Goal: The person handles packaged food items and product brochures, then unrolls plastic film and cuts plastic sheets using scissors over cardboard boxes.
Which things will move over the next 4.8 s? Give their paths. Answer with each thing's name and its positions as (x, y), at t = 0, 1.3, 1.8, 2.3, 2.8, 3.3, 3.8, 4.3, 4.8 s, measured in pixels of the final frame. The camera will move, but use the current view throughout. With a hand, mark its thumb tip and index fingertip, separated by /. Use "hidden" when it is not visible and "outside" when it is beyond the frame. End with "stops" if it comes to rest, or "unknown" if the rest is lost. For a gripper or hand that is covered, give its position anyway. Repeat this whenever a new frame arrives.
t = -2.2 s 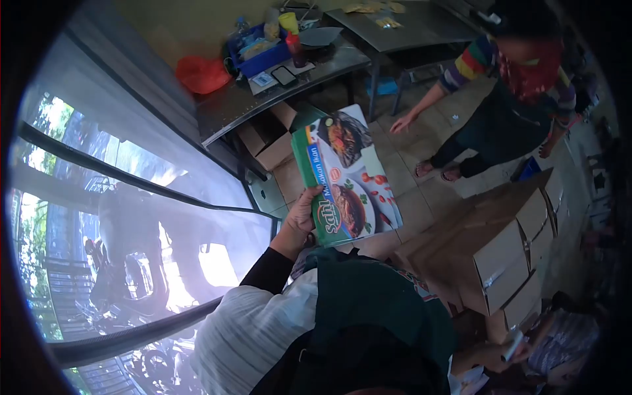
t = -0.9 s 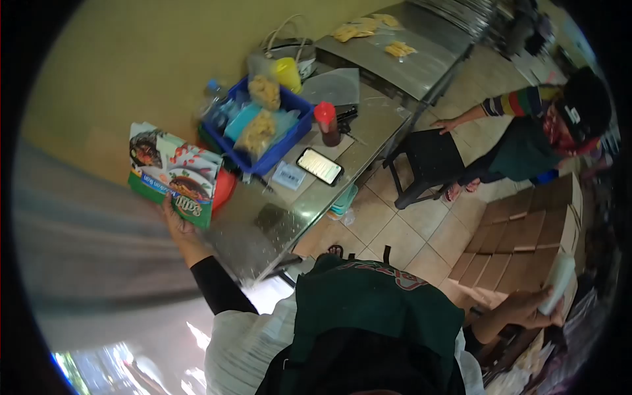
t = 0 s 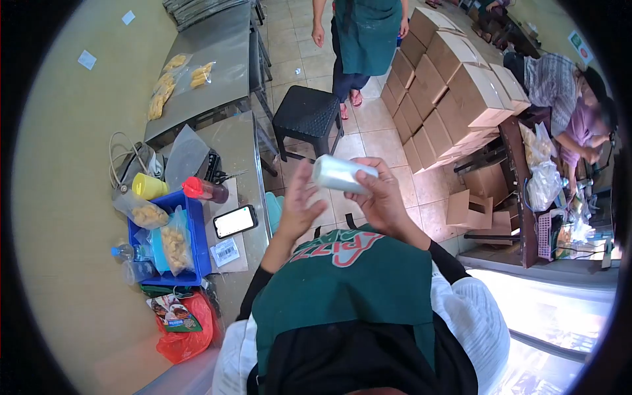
roll of clear plastic film: (345, 176) (362, 212) (408, 214) (434, 210) (426, 207) (429, 204) (429, 201) (435, 203) (420, 207)
left hand: (321, 201)/(305, 167) (367, 202)/(357, 193) (406, 206)/(389, 211) (444, 201)/(414, 209) (434, 198)/(402, 201) (443, 201)/(410, 192) (444, 199)/(410, 192) (446, 201)/(410, 193) (441, 210)/(406, 197)
right hand: (364, 172)/(361, 163) (381, 215)/(375, 206) (422, 207)/(409, 203) (451, 204)/(438, 201) (442, 203)/(434, 198) (448, 206)/(437, 199) (443, 198)/(437, 195) (451, 200)/(446, 198) (436, 205)/(430, 205)

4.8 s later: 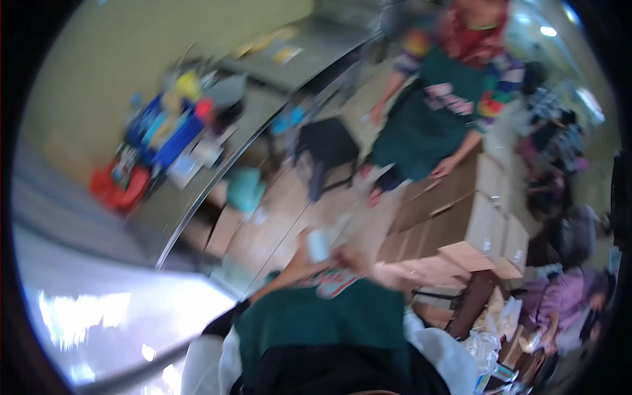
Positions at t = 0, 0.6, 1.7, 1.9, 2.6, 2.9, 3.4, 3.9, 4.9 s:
roll of clear plastic film: (318, 246) (313, 243) (299, 248) (308, 248) (352, 263) (371, 289) (426, 311) (465, 315) (469, 297)
left hand: (332, 263)/(313, 226) (324, 262)/(309, 222) (314, 263)/(291, 229) (324, 263)/(301, 224) (358, 282)/(355, 244) (365, 311)/(380, 268) (419, 328)/(436, 291) (458, 331)/(468, 299) (461, 315)/(473, 280)
right hand: (335, 259)/(331, 256) (326, 258)/(329, 256) (314, 263)/(311, 253) (323, 259)/(320, 250) (357, 282)/(363, 271) (372, 307)/(380, 300) (424, 324)/(432, 322) (462, 334)/(470, 328) (469, 311)/(475, 306)

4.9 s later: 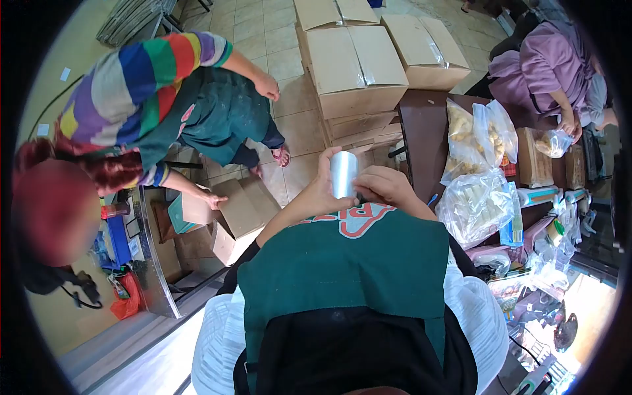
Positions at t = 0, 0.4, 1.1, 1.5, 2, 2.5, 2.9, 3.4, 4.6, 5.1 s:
roll of clear plastic film: (344, 175) (348, 177) (336, 171) (331, 168) (315, 180) (267, 207) (199, 251) (150, 294) (152, 317) (160, 333)
left hand: (352, 202)/(338, 146) (354, 209)/(346, 147) (353, 196)/(325, 143) (345, 189)/(315, 145) (313, 169)/(313, 147) (274, 196)/(257, 181) (202, 248)/(183, 238) (146, 293)/(135, 287) (134, 301)/(130, 301) (144, 316)/(139, 316)
right hand: (359, 192)/(359, 182) (359, 190)/(363, 183) (351, 178)/(353, 171) (358, 166)/(357, 165) (372, 136)/(368, 135) (304, 154)/(302, 150) (218, 209)/(215, 209) (140, 260)/(140, 255) (143, 305)/(143, 306) (141, 320)/(147, 321)

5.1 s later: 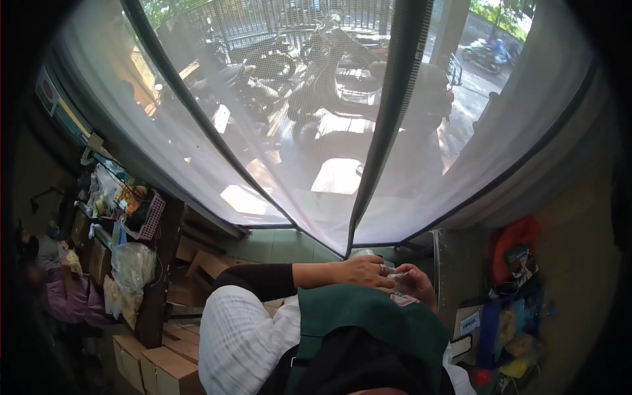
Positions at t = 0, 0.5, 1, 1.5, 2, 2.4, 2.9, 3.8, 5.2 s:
roll of clear plastic film: (366, 258) (364, 229) (390, 233) (454, 287) (466, 336) hidden hidden (499, 264) (480, 319)
left hand: (378, 291)/(390, 290) (363, 269)/(377, 268) (379, 264)/(394, 269) (439, 308)/(448, 305) (450, 357)/(455, 360) (444, 367)/(445, 376) (470, 340)/(472, 348) (497, 279)/(505, 267) (491, 320)/(479, 325)
right hand: (412, 273)/(402, 269) (389, 264)/(387, 257) (390, 277)/(390, 271) (446, 315)/(446, 313) (440, 362)/(437, 361) (434, 372)/(433, 370) (456, 347)/(454, 346) (480, 317)/(481, 318) (440, 384)/(440, 386)

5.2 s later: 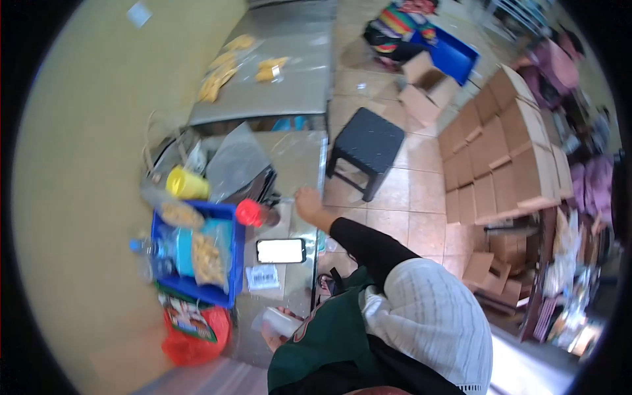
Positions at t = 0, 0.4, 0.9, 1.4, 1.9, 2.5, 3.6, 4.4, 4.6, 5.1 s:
roll of clear plastic film: (281, 323) (304, 278) (411, 248) (491, 240) (543, 207) (556, 183) stops
black-handled scissors: (281, 199) (368, 238) (457, 287) (496, 284) (553, 230) (571, 212) (577, 192) (579, 206) (577, 214) (571, 215)
left hand: (263, 318)/(277, 308) (297, 264)/(312, 263) (422, 235)/(427, 243) (499, 236)/(494, 242) (540, 211)/(541, 197) (559, 185)/(556, 174) (556, 184)/(558, 179) (562, 188)/(565, 189) stops
right hand: (300, 203)/(299, 199) (367, 224)/(368, 225) (451, 274)/(450, 278) (489, 274)/(485, 277) (541, 224)/(551, 221) (563, 202)/(565, 202) (568, 189)/(568, 189) (574, 211)/(574, 205) (571, 219)/(571, 212) (564, 221)/(564, 216)

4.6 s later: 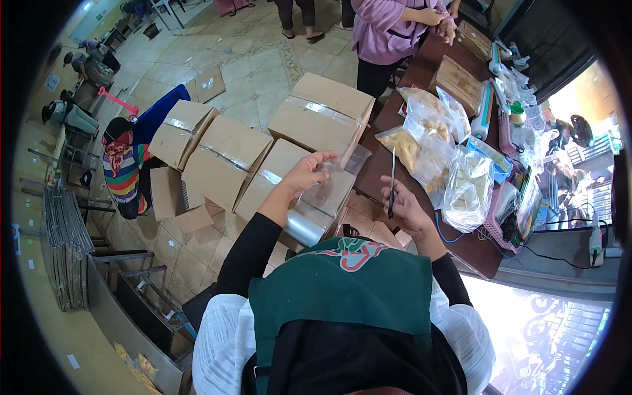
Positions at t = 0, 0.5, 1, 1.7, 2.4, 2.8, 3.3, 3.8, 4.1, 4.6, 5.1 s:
black-handled scissors: (392, 190) (382, 203) (379, 207) (368, 204) (365, 200) stops
left hand: (329, 176)/(338, 157) (323, 182)/(337, 156) (318, 156)/(335, 155) (300, 139)/(341, 154) stops
right hand: (388, 209)/(384, 181) (380, 224)/(376, 204) (392, 222)/(382, 210) (375, 215)/(363, 205) (372, 209)/(360, 198) (374, 210)/(361, 197) stops

